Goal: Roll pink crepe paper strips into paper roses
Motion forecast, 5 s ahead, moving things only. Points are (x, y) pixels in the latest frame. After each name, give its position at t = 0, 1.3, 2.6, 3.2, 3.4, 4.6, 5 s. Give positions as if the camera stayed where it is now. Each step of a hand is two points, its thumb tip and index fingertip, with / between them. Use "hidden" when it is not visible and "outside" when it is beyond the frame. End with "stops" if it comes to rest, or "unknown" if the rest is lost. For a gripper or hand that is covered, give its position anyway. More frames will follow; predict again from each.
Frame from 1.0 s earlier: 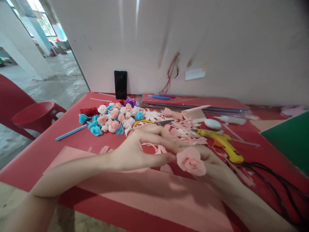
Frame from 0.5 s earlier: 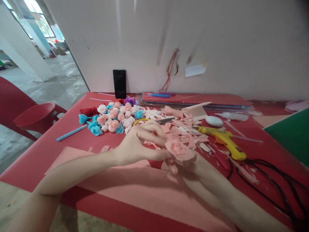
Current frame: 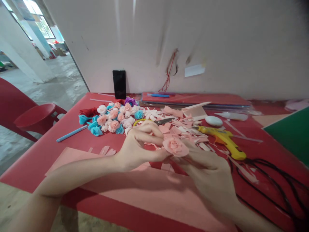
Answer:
pink crepe paper rose: (176, 146) (196, 133) (181, 143) (189, 169) (192, 167) (186, 174) (182, 177)
pink crepe paper petal: hidden hidden (164, 136) (160, 132) (166, 136) (167, 149) (159, 155)
left hand: (171, 149)/(171, 156) (168, 169)/(169, 171) (168, 140)/(169, 129) (153, 129)/(167, 126) (158, 140)/(177, 151) (177, 171)/(184, 172) (183, 176)/(168, 177)
right hand: (169, 152)/(163, 161) (193, 134)/(189, 146) (174, 146)/(165, 150) (192, 155)/(183, 167) (188, 155)/(184, 171) (180, 162)/(182, 182) (175, 168)/(175, 180)

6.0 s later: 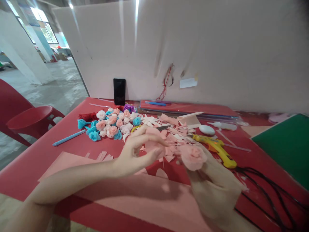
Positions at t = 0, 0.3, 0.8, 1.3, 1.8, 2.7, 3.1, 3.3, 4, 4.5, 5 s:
pink crepe paper rose: (194, 156) (192, 156) (178, 169) (177, 172) (176, 170) (175, 172) (172, 167) (170, 165) (168, 157) (183, 145) (173, 160)
pink crepe paper petal: (154, 140) (157, 138) (171, 154) (171, 155) (169, 154) (168, 156) (167, 152) (165, 151) (163, 147) (167, 146) (166, 155)
left hand: (163, 149)/(169, 150) (162, 144)/(164, 122) (167, 163)/(181, 174) (174, 171)/(174, 177) (176, 171)/(175, 179) (181, 173)/(182, 183) (182, 171)/(181, 179) (178, 173)/(177, 179) (176, 166)/(176, 167) (167, 147)/(172, 146) (170, 157)/(163, 156)
right hand: (182, 158)/(172, 162) (178, 156)/(170, 162) (177, 164)/(170, 173) (175, 165)/(167, 177) (173, 164)/(171, 178) (173, 165)/(167, 156) (172, 160)/(168, 159) (171, 160)/(169, 166) (167, 159)/(170, 168) (171, 156)/(167, 156) (167, 162)/(166, 168)

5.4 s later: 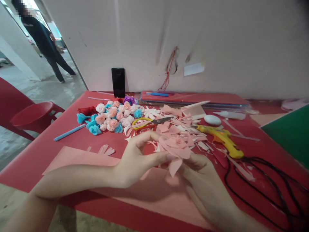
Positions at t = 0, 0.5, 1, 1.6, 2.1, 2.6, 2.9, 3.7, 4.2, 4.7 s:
pink crepe paper rose: (178, 147) (177, 149) (169, 144) (161, 159) (161, 166) (155, 183) (155, 184) (157, 182) (157, 164) (157, 163)
pink crepe paper petal: (174, 164) (174, 166) (170, 162) (149, 165) (147, 168) hidden hidden hidden (144, 163) (145, 164)
left hand: (182, 158)/(165, 149) (181, 161)/(162, 148) (167, 154)/(154, 140) (167, 167)/(175, 141) (173, 184)/(203, 155) (168, 181)/(204, 207) (164, 180)/(205, 211) (167, 179)/(183, 199) (160, 165)/(185, 164) (157, 167)/(187, 163)
right hand: (165, 160)/(162, 162) (163, 165)/(165, 169) (163, 168)/(171, 175) (179, 168)/(173, 181) (182, 177)/(172, 183) (180, 181)/(175, 194) (182, 181)/(172, 194) (173, 175)/(192, 206) (176, 166)/(168, 179) (177, 172)/(168, 184)

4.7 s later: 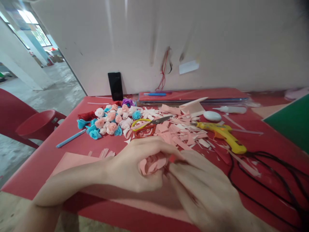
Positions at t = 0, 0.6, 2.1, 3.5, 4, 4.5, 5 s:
pink crepe paper rose: (154, 164) (160, 156) (162, 150) (180, 167) (178, 189) (174, 193) (171, 194)
left hand: (155, 168)/(182, 162) (154, 164)/(183, 145) (151, 138)/(170, 131) (165, 156)/(164, 164) (171, 177)/(176, 182) (174, 181)/(174, 182) (173, 184)/(176, 185)
right hand: (174, 172)/(168, 185) (176, 163)/(165, 169) (176, 158)/(167, 160) (173, 156)/(164, 172) (177, 168)/(169, 189) (172, 170)/(166, 189) (169, 170)/(166, 189)

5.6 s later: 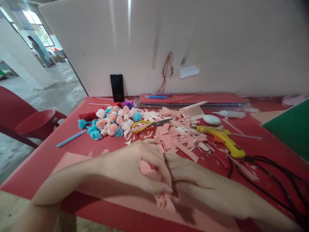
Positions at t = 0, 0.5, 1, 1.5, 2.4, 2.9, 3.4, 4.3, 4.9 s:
pink crepe paper rose: (165, 202) (168, 193) (169, 190) (171, 192) (169, 195) (169, 194) (184, 187) (180, 176) (177, 173)
left hand: (172, 190)/(169, 196) (169, 166)/(163, 175) (169, 173)/(162, 182) (166, 167)/(167, 170) (175, 176)/(167, 187) (179, 174)/(179, 187) (178, 169)/(176, 180) (187, 186)/(172, 173) (180, 178)/(172, 167)
right hand: (169, 181)/(159, 200) (177, 174)/(177, 198) (177, 170)/(183, 198) (179, 171)/(178, 196) (176, 171)/(168, 192) (177, 170)/(173, 190) (182, 166)/(177, 182) (178, 161)/(176, 178) (176, 160)/(176, 175)

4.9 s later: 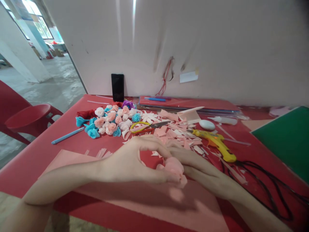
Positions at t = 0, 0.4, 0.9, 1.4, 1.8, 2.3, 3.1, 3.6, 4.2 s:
pink crepe paper rose: (176, 174) (175, 174) (178, 181) (177, 183) (177, 183) (179, 185) (175, 185) (178, 171) (172, 151)
left hand: (179, 178)/(171, 167) (177, 179)/(170, 168) (179, 171)/(176, 174) (173, 164)/(172, 166) (169, 162)/(173, 168) (184, 195)/(173, 173) (183, 194)/(172, 179) (180, 175)/(179, 152) (173, 164)/(173, 154)
right hand: (175, 161)/(174, 176) (176, 159)/(171, 176) (180, 164)/(184, 183) (181, 172)/(176, 186) (179, 167)/(174, 185) (179, 168)/(171, 185) (178, 168)/(167, 185) unknown

